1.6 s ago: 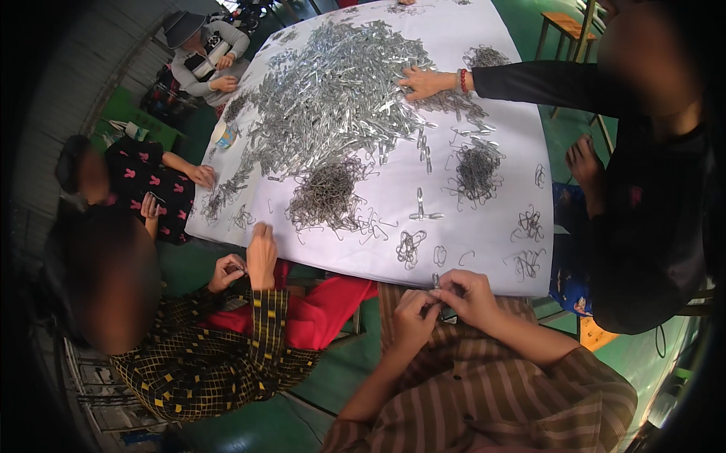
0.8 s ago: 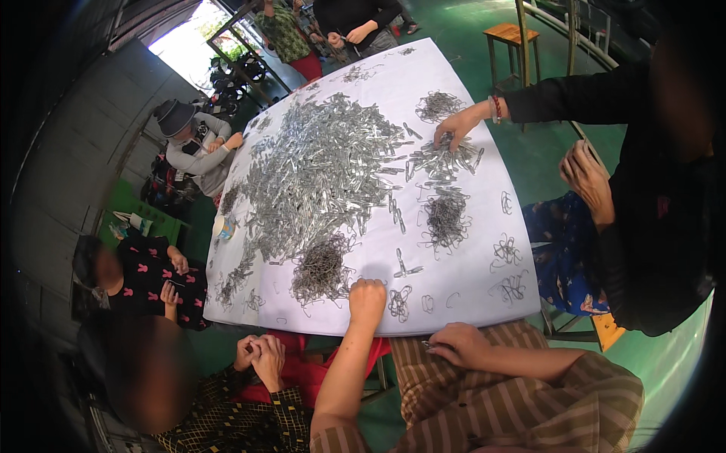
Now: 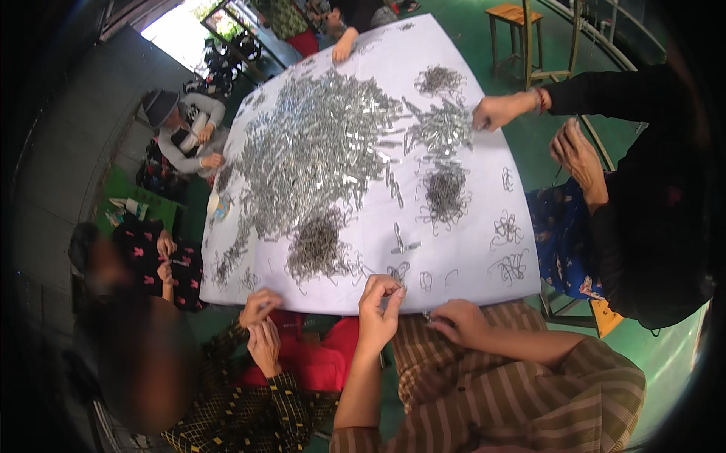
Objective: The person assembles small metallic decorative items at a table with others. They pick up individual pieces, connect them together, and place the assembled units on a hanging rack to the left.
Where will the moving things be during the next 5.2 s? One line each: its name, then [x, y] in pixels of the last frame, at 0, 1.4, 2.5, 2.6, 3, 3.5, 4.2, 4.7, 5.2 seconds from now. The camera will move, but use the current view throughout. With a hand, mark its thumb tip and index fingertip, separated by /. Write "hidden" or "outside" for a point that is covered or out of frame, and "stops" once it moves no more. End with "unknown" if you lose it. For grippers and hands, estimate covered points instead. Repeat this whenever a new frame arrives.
chain of linked metal strips: [430, 317] [385, 318] [404, 325] [408, 324] [430, 319] [428, 324] [427, 318] stops
flat silver metal strip: [406, 247] hidden [395, 250] [401, 259] [423, 290] [419, 306] hidden hidden hidden
left hand: [402, 288]/[399, 287] [383, 317]/[380, 315] [403, 322]/[400, 322] [408, 321]/[405, 320] [428, 320]/[425, 318] [431, 324]/[429, 318] [358, 278]/[359, 280] [414, 308]/[410, 307] [417, 311]/[414, 307]
right hand: [433, 325]/[436, 316] [398, 255]/[400, 248] [403, 258]/[401, 255] [408, 268]/[406, 262] [426, 298]/[424, 290] [432, 314]/[427, 306] [435, 325]/[431, 317] [433, 315]/[431, 308] [435, 318]/[433, 310]

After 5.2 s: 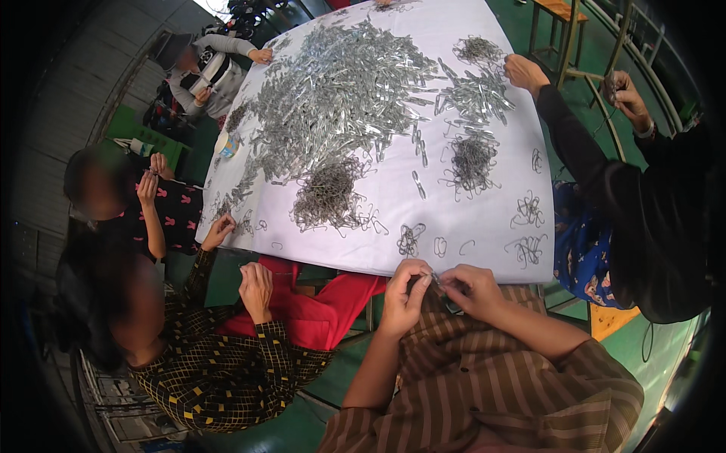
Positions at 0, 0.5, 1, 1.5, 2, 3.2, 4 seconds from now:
flat silver metal strip: [419, 185] [419, 185] [424, 191] [430, 247] [437, 258] hidden hidden
small bent wire hook: hidden hidden hidden hidden hidden [414, 248] [433, 266]
left hand: [428, 278]/[426, 274] [434, 290]/[436, 285] [440, 290]/[440, 287] [439, 280]/[436, 279] [441, 285]/[438, 279] [411, 245]/[409, 245] [425, 266]/[423, 263]
right hand: [445, 289]/[444, 280] [424, 207]/[432, 198] [432, 198]/[431, 196] [432, 256]/[433, 255] [441, 273]/[442, 267] [444, 281]/[447, 275] [442, 281]/[444, 275]

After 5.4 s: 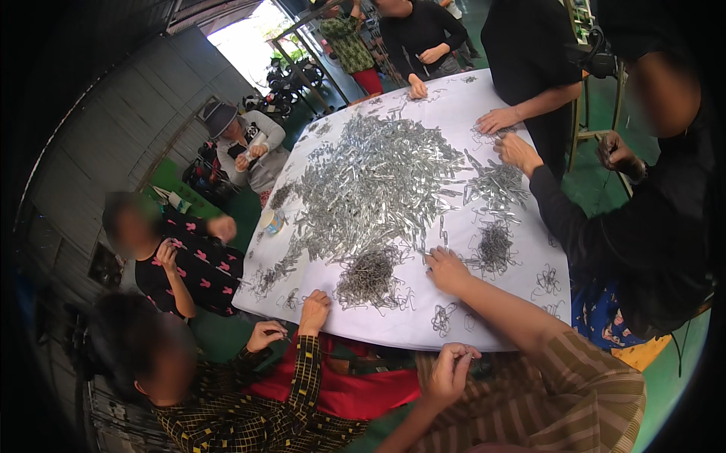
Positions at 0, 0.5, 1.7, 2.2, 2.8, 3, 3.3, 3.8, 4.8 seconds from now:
chain of linked metal strips: [472, 356] [476, 360] [475, 353] [472, 343] [476, 339] [472, 340] [470, 341] [457, 347] [474, 337]
flat silver metal strip: hidden [458, 281] [472, 332] hidden hidden hidden hidden hidden hidden
flat silver metal strip: hidden hidden [473, 272] [473, 272] [473, 272] [473, 272] [473, 272] [474, 282] [477, 305]
small bent wire hook: hidden hidden hidden hidden [445, 316] [465, 335] [466, 336] hidden hidden
left hand: [465, 356]/[464, 352] [468, 358]/[466, 357] [472, 355]/[468, 350] [408, 302]/[408, 304] [441, 317]/[438, 318] [462, 337]/[458, 336] [461, 337]/[460, 333] [452, 345]/[450, 343] [475, 338]/[472, 336]
right hand: [428, 275]/[428, 256] [458, 285]/[455, 269] [476, 337]/[470, 319] [474, 351]/[469, 335] [477, 347]/[476, 335] [476, 346]/[477, 335] [474, 349]/[474, 341] [479, 278]/[479, 277] [479, 314]/[478, 302]

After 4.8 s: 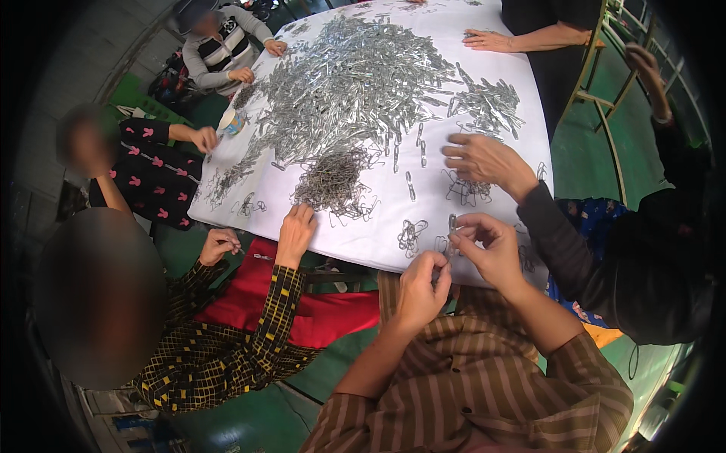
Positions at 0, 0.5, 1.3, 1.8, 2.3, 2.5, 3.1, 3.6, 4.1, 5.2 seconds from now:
chain of linked metal strips: [445, 265] [447, 278] [440, 267] [437, 269] [433, 283] [440, 286] [433, 282] [429, 276] [433, 275] [427, 265]
flat silver metal strip: [453, 229] [446, 258] hidden hidden hidden hidden hidden hidden hidden hidden
flat silver metal strip: [411, 186] hidden hidden hidden hidden hidden [411, 213] [427, 254] [431, 254] hidden
left hand: [445, 266]/[442, 263] [370, 213]/[370, 213] [420, 261]/[419, 259] [428, 264]/[424, 260] [428, 279]/[422, 279] [433, 285]/[428, 285] [428, 280]/[425, 278] [428, 273]/[423, 273] [370, 255]/[366, 250] [420, 257]/[414, 256]
right hand: [454, 239]/[454, 225] [448, 270]/[449, 256] [443, 276]/[444, 263] [441, 277]/[442, 264] [428, 226]/[431, 216] [413, 183]/[420, 175] [410, 214]/[415, 207] [426, 254]/[432, 248] [431, 271]/[436, 267] [431, 272]/[436, 267]

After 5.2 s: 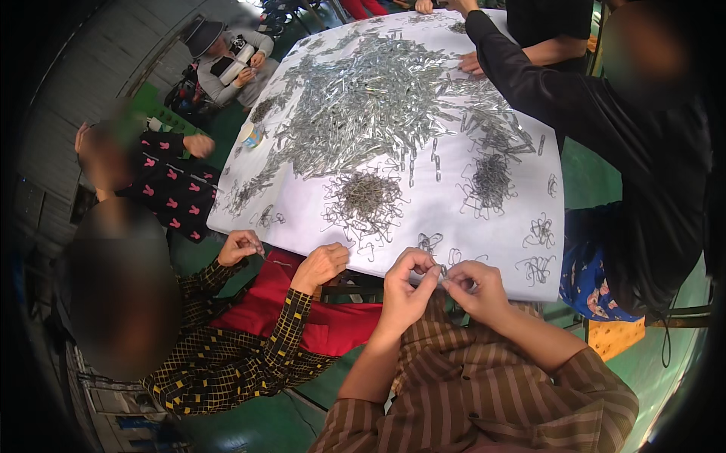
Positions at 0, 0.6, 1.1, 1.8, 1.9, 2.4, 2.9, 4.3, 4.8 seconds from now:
chain of linked metal strips: [442, 276] [437, 288] [453, 299] [445, 280] [448, 283] [454, 288] [454, 288] [443, 304] [443, 303]
flat silver metal strip: [438, 168] [438, 168] [433, 178] [444, 253] [447, 256] [453, 262] hidden hidden hidden
left hand: [435, 268]/[430, 267] [431, 287]/[427, 284] [444, 298]/[443, 294] [445, 286]/[441, 282] [446, 289]/[442, 284] [443, 291]/[442, 286] [376, 252]/[372, 253] [434, 254]/[435, 250] [429, 261]/[433, 252]
right hand: [446, 283]/[451, 278] [433, 180]/[443, 173] [441, 189]/[441, 180] [449, 270]/[451, 268] [452, 273]/[455, 272] [457, 283]/[461, 281] [458, 300]/[460, 298] [450, 316]/[452, 312] [450, 317]/[452, 313]

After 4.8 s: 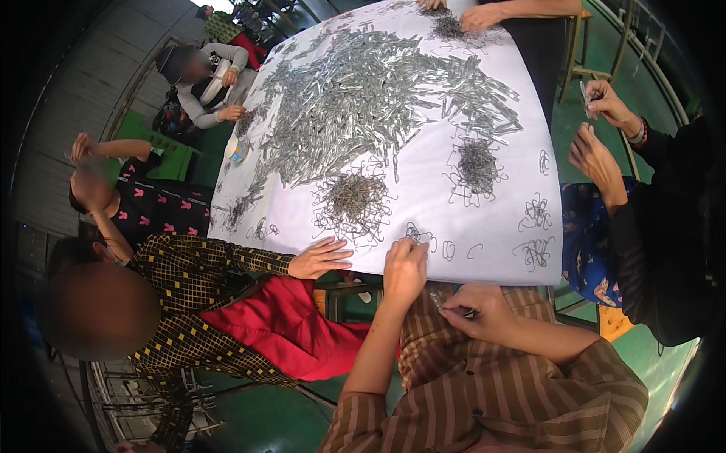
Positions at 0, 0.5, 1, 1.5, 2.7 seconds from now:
left hand: [423, 257]/[425, 247] [401, 241]/[398, 226] [361, 250]/[361, 249] [362, 248]/[361, 247] [432, 290]/[427, 286]
right hand: [446, 314]/[448, 310] [446, 317]/[448, 313] [449, 311]/[452, 309] [448, 302]/[452, 300] [457, 309]/[461, 301]

